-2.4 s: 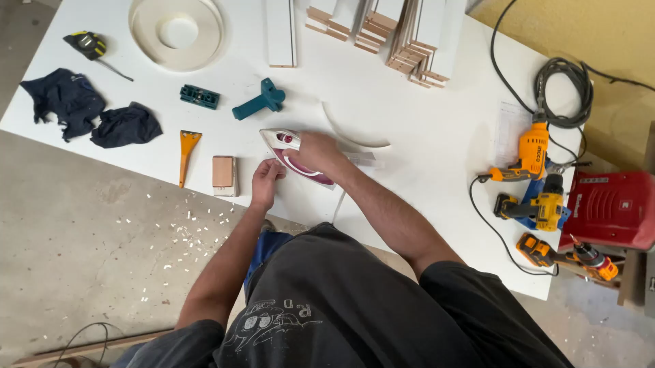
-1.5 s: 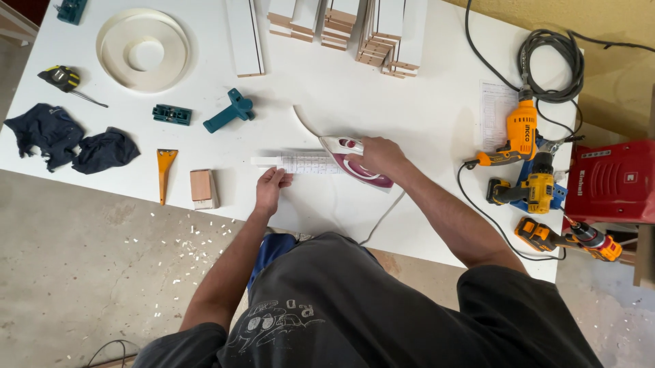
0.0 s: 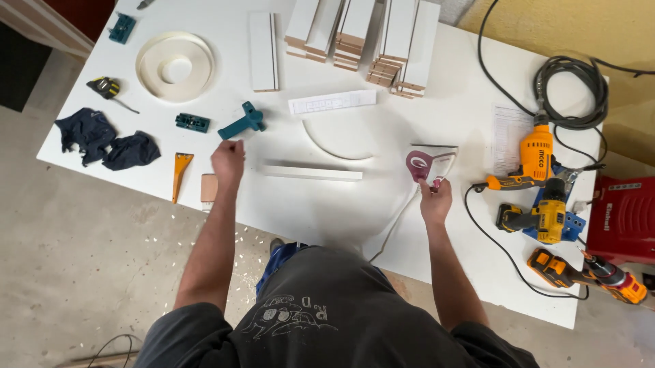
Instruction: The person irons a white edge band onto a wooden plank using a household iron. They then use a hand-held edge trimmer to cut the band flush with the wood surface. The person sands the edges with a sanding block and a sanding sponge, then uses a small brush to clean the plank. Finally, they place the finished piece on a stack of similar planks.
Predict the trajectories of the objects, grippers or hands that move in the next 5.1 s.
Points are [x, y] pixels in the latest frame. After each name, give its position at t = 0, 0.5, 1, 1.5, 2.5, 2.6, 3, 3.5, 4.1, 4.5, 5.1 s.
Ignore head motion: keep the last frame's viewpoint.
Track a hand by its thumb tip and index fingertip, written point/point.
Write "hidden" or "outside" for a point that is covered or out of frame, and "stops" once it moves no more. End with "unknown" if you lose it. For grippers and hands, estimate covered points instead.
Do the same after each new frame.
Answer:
small wooden block: [209, 188] [217, 185] [315, 211] [358, 174] [257, 173] [266, 176] [333, 180] [354, 174] [272, 175] [263, 175] [356, 183]
left hand: [241, 142]/[239, 145] [223, 193]/[214, 181] [320, 221]/[320, 206] [280, 180]/[274, 168] [283, 179]/[280, 173] [280, 179]/[277, 171] [279, 179]/[273, 171] [275, 180]/[271, 171] [280, 181]/[273, 176] [280, 180]/[276, 177] [279, 182]/[271, 174]
right hand: [423, 181]/[433, 182] [424, 189]/[437, 191] [309, 201]/[309, 194] [355, 185]/[362, 168] [256, 180]/[261, 162] [266, 182]/[268, 165] [331, 188]/[337, 173] [350, 185]/[357, 169] [266, 180]/[272, 167] [256, 181]/[263, 168] [354, 185]/[361, 178]

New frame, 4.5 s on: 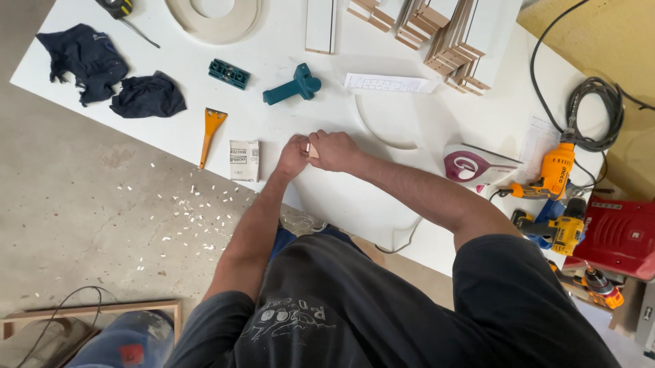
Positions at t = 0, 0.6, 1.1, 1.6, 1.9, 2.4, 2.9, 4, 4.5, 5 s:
white grooved plank: [346, 156] [357, 160] [348, 153] [374, 141] [408, 185] [393, 198] [328, 263] outside [227, 342] outside
small wooden block: [313, 151] [400, 172] [354, 197] [328, 146] stops
teal end cutter with handle: [295, 86] [295, 86] [295, 86] [295, 86] [296, 81] [319, 141] [264, 241] [192, 354] [117, 331] outside
left hand: [317, 155]/[313, 150] [324, 160]/[314, 148] [299, 163]/[294, 156] [315, 201]/[315, 180] [291, 98]/[282, 67] [318, 131]/[320, 133] [263, 246]/[258, 212] [220, 348]/[210, 332] [73, 324]/[141, 290] outside/[174, 332]
right hand: [309, 158]/[316, 144] [404, 176]/[409, 169] [355, 211]/[356, 194] [383, 139]/[385, 127] [411, 177]/[415, 166] [392, 187]/[391, 172] [323, 243]/[314, 232] outside/[159, 314] [237, 350]/[224, 331] outside

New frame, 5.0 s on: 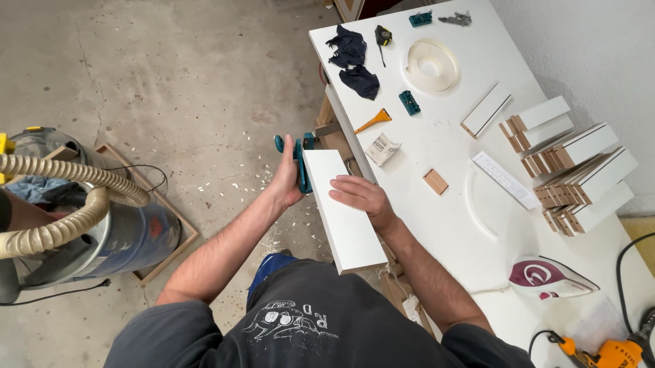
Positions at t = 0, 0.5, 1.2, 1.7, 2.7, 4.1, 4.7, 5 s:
white grooved plank: [343, 210] [329, 198] [290, 219] [311, 189] [441, 202] [396, 229] [414, 211] [414, 211]
teal end cutter with handle: [299, 158] [302, 136] [335, 182] [291, 133] [386, 120] [459, 122] stops
teal rectangular edge trimmer: [409, 102] [409, 102] [409, 102] [409, 102] [409, 102] [409, 102] [424, 101] [404, 146]
left hand: [289, 130]/[324, 156] [334, 142]/[324, 148] [325, 208]/[335, 192] [294, 127]/[304, 126] [383, 137]/[378, 127] [420, 87]/[422, 86] [425, 97]/[426, 103] [406, 144]/[407, 152]
right hand: [336, 206]/[328, 195] [328, 195]/[317, 186] [327, 208]/[322, 166] [304, 199]/[307, 196] [456, 200]/[447, 196] [394, 239]/[391, 251] [402, 236]/[386, 244] [401, 147]/[414, 166]

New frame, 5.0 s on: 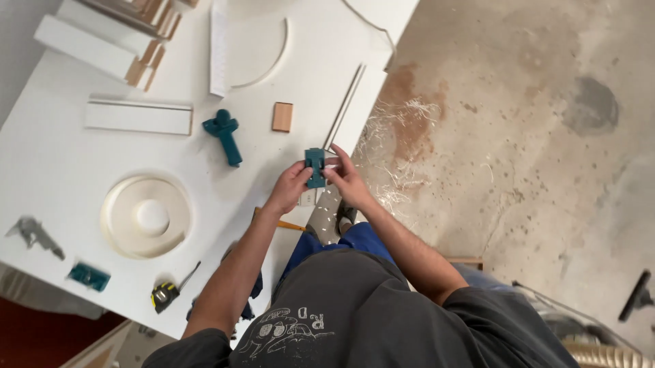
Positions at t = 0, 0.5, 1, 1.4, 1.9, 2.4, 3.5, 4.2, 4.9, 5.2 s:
white grooved plank: [353, 112] [353, 112] [353, 112] [353, 112] [353, 112] [353, 112] [379, 134] [337, 120] [346, 125] [345, 120]
teal rectangular edge trimmer: [315, 168] [361, 186] [345, 171] [349, 167] [377, 103] [410, 114] [399, 226] [398, 229] [393, 224] [377, 199]
left hand: [312, 168]/[317, 160] [366, 109]/[354, 85] [361, 116]/[352, 91] [356, 113]/[352, 94] [356, 116]/[353, 95] [359, 112]/[357, 92] [375, 140]/[386, 133] [321, 156]/[335, 144] [328, 154]/[350, 150] [363, 131]/[378, 115]
right hand: [326, 170]/[333, 143] [364, 178]/[371, 170] [348, 165]/[355, 155] [348, 156]/[357, 150] [378, 90]/[386, 85] [414, 99]/[415, 103] [402, 214]/[403, 216] [404, 218]/[405, 220] [399, 211]/[399, 213] [380, 188]/[382, 187]

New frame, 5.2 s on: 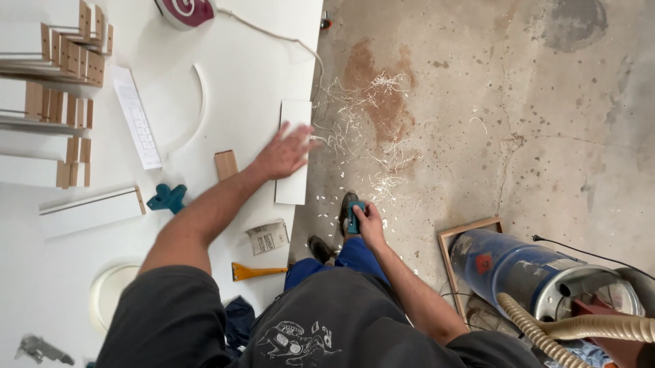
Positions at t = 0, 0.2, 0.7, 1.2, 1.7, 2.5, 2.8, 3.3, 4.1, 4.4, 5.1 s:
small wooden block: [225, 165] [225, 165] [225, 165] [225, 165] [225, 165] [225, 165] [225, 165] [225, 165] [273, 181] [315, 224] [325, 211]
teal rectangular edge trimmer: [355, 216] [325, 212] [306, 214] [306, 203] [331, 80] [361, 229] [324, 218] [197, 254] [201, 263] stops
folded sandpaper sheet: [267, 237] [267, 237] [267, 237] [267, 237] [267, 237] [267, 237] [267, 237] [267, 237] [270, 229] [256, 233] [284, 234]
left hand: [311, 159]/[322, 138] [296, 143]/[280, 123] [300, 146]/[291, 126] [297, 147]/[291, 128] [299, 148]/[292, 127] [306, 146]/[282, 120] [321, 204]/[312, 182] [202, 252]/[181, 240] [265, 222]/[265, 218] [247, 218]/[249, 225] [269, 226]/[256, 202]
right hand: [353, 206]/[356, 202] [325, 203]/[328, 192] [306, 207]/[311, 196] [303, 194]/[310, 184] [334, 68]/[338, 66] [359, 221]/[361, 216] [327, 214]/[326, 202] [270, 217]/[268, 212] [272, 203]/[268, 187] [303, 224]/[296, 226] [304, 228]/[310, 219]

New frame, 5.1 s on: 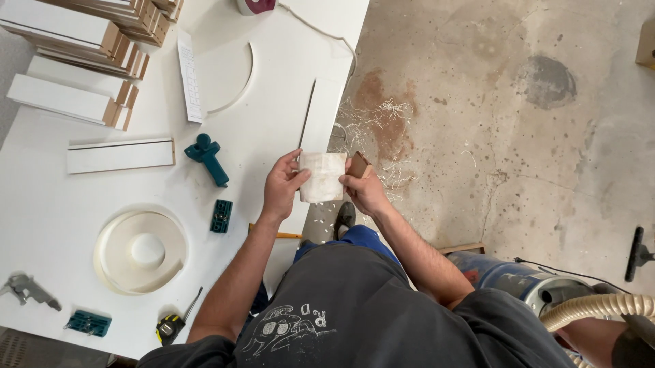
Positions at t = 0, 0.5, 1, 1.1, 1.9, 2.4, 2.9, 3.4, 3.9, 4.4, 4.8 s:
small wooden block: [357, 167] [350, 162] [343, 170] [342, 170] [328, 176] [326, 183] [318, 178] [328, 167] [356, 160] [326, 162] [334, 138]
folded sandpaper sheet: [322, 177] [325, 173] [317, 168] [315, 166] [319, 166] [321, 170] [321, 174] [331, 163] [357, 156] [325, 158] [331, 133]
left hand: [307, 171]/[298, 150] [316, 174]/[314, 162] [301, 168]/[307, 164] [302, 163]/[307, 157] [326, 177]/[321, 160] [325, 184]/[319, 166] [331, 178]/[328, 167] [337, 175]/[335, 167] [323, 110]/[316, 94] [314, 123]/[316, 110] [315, 120]/[317, 109]
right hand: [337, 179]/[344, 171] [330, 174]/[336, 165] [351, 158]/[333, 153] [344, 166]/[336, 159] [319, 193]/[326, 173] [314, 199]/[330, 165] [327, 197]/[318, 172] [335, 183]/[332, 169] [360, 157]/[358, 148] [323, 172]/[328, 160] [331, 149]/[334, 139]

